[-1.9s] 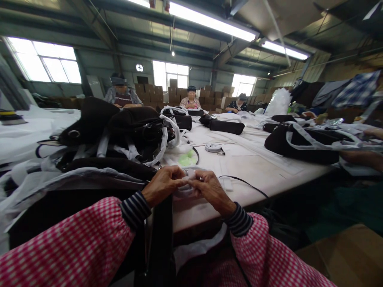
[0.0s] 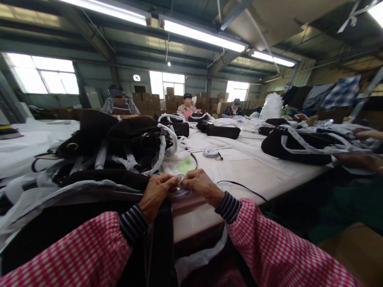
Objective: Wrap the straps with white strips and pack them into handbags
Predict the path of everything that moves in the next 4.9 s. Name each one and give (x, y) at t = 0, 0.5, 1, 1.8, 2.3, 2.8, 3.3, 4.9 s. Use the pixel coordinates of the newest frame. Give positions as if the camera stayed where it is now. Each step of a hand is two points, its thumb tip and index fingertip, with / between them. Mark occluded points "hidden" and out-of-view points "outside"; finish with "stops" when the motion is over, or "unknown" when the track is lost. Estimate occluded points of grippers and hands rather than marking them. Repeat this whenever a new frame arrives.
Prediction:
coiled white-wrapped strap with metal clasps: (180, 187) (179, 184) (181, 189) (179, 188) (183, 190) outside outside outside
right hand: (182, 184)/(185, 186) (173, 188)/(175, 178) (176, 188)/(181, 185) (180, 189)/(184, 184) (181, 191)/(187, 191) outside outside outside/(232, 258)

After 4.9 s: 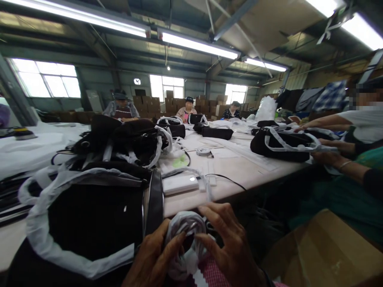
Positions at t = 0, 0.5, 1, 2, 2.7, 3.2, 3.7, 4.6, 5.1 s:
coiled white-wrapped strap with metal clasps: (187, 239) (174, 220) (177, 172) (223, 168) (226, 172) stops
short white wrapping strip: (212, 179) (212, 179) (212, 179) (242, 156) (227, 160) stops
left hand: (183, 255)/(180, 240) (173, 223)/(170, 221) (184, 163)/(178, 173) (223, 164)/(220, 163) (225, 168)/(223, 171) (219, 169)/(225, 171) (224, 167)/(223, 169) (222, 169)/(218, 168) (221, 169)/(220, 170)
right hand: (200, 234)/(200, 214) (179, 219)/(181, 218) (208, 167)/(212, 167) (242, 164)/(243, 163) (228, 165)/(229, 166) (225, 165)/(228, 166) (228, 166)/(228, 166) (227, 167)/(226, 165) (228, 166)/(225, 164)

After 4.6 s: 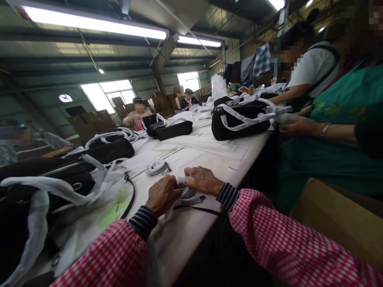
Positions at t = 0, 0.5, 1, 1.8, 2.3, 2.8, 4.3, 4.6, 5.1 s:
short white wrapping strip: (182, 181) (182, 182) (184, 182) (185, 182) (179, 189) (180, 185) (181, 190) (179, 196) (185, 198)
left hand: (181, 189)/(176, 188) (179, 191)/(180, 191) (180, 188)/(180, 190) (180, 192)/(181, 190) (178, 193)/(181, 188) (175, 189)/(179, 190) (174, 187)/(180, 187) (173, 192)/(184, 187) (176, 188)/(180, 190)
right hand: (187, 182)/(186, 179) (187, 182)/(183, 179) (186, 182)/(185, 180) (188, 183)/(182, 178) (185, 184)/(182, 188) (183, 181)/(181, 182) (187, 186)/(185, 187) (189, 187)/(186, 189) (188, 187)/(187, 192)

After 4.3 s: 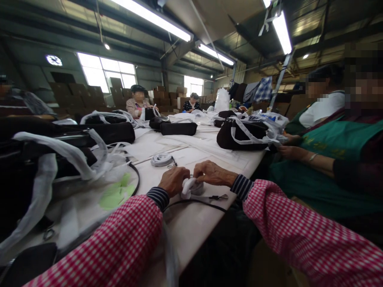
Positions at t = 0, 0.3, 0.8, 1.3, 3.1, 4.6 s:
coiled white-wrapped strap with metal clasps: (194, 187) (195, 188) (192, 189) (192, 190) (184, 185) (183, 184)
short white wrapping strip: (189, 185) (188, 190) (192, 193) stops
left hand: (184, 180)/(189, 181) (182, 185)/(194, 183) (185, 182)/(189, 185) (183, 183)/(194, 185) (185, 180)/(184, 184) (182, 183)/(176, 187)
right hand: (197, 182)/(194, 182) (199, 183)/(196, 184) (200, 183)/(197, 187) (203, 190)/(196, 186) (194, 188)/(188, 186) (188, 194)/(185, 186)

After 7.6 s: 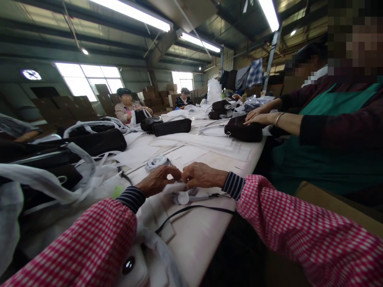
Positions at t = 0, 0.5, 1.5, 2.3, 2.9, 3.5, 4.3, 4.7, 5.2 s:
short white wrapping strip: (175, 188) (177, 186) (182, 182) (180, 181) (178, 182) (179, 182) (182, 185) (183, 182) (187, 185)
left hand: (178, 181)/(182, 183) (174, 183)/(176, 184) (180, 189)/(180, 195) (179, 192)/(184, 195) (183, 190)/(183, 192) (181, 187)/(181, 192) (181, 188)/(184, 186) (178, 188)/(182, 191) (182, 188)/(186, 185)

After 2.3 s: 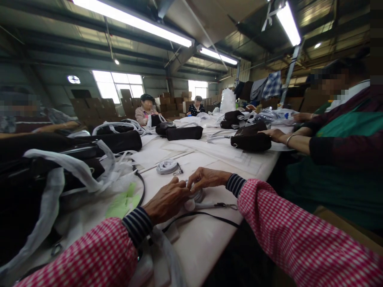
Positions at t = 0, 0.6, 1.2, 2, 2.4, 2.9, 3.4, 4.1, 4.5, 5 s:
left hand: (187, 197)/(191, 200) (190, 195)/(190, 197) (189, 192)/(188, 197) (189, 193)/(191, 192) (186, 193)/(189, 196) (189, 193)/(193, 191) (189, 198)/(191, 189) (187, 193)/(189, 195) (189, 194)/(190, 197) (189, 185)/(191, 180)
right hand: (191, 194)/(188, 192) (191, 194)/(189, 194) (189, 193)/(192, 193) (191, 193)/(196, 193) (195, 192)/(196, 195) (199, 196)/(194, 197) (199, 197)/(197, 198) (197, 195)/(194, 196) (199, 196)/(194, 200) (197, 196)/(195, 201)

